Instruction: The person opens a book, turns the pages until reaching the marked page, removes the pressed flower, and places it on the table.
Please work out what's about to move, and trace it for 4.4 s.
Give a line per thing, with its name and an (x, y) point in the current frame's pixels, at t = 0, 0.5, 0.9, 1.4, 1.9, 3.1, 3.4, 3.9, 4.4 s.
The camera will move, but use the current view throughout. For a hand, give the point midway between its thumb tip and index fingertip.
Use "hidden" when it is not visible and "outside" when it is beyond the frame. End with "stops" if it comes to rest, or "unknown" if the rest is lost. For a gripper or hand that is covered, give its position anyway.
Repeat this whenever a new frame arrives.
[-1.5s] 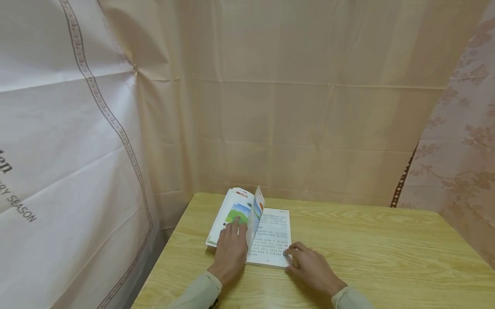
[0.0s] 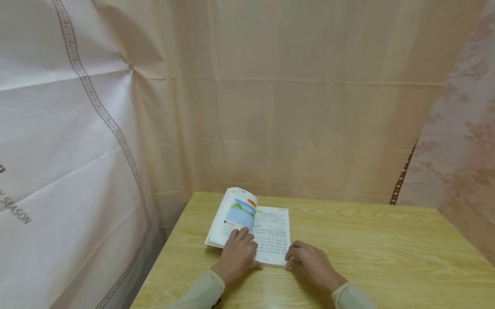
left hand: (258, 261) (257, 260) (255, 248) (244, 228) (249, 244) (254, 251) (256, 250) (247, 239) (245, 227)
right hand: (287, 263) (288, 257) (288, 245) (286, 262) (288, 262) (288, 246) (287, 245) (285, 259) (285, 262)

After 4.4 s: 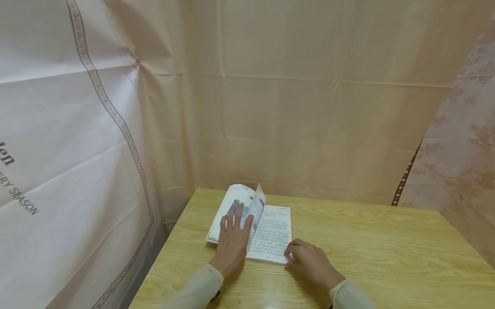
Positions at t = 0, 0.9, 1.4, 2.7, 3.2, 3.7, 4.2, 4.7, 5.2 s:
left hand: (247, 224) (257, 249) (258, 252) (256, 246) (257, 255) (257, 255) (257, 253) (250, 229) (253, 238)
right hand: (286, 260) (290, 256) (289, 249) (287, 260) (289, 255) (288, 254) (287, 252) (287, 250) (284, 256)

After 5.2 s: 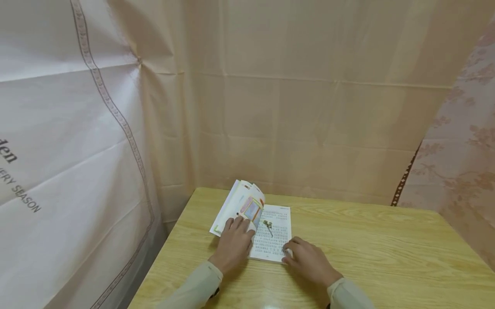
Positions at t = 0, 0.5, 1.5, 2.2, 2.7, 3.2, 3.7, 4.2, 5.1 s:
small pressed flower sprig: (268, 226) (268, 226) (267, 223) (264, 225) (266, 224) (270, 221) (274, 220) (279, 219) (294, 219)
right hand: (284, 255) (280, 245) (271, 232) (274, 232) (275, 232) (279, 231) (282, 230) (286, 229) (302, 229)

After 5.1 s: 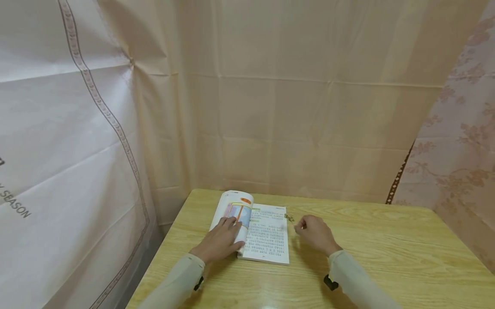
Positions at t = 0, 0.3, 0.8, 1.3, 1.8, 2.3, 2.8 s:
small pressed flower sprig: (290, 219) (298, 220) (307, 224) (308, 231) stops
left hand: (243, 232) (243, 232) (243, 232) (243, 232) (243, 232) (243, 232) (234, 223)
right hand: (298, 229) (305, 230) (314, 235) (316, 242) (319, 247) (319, 244) (297, 249)

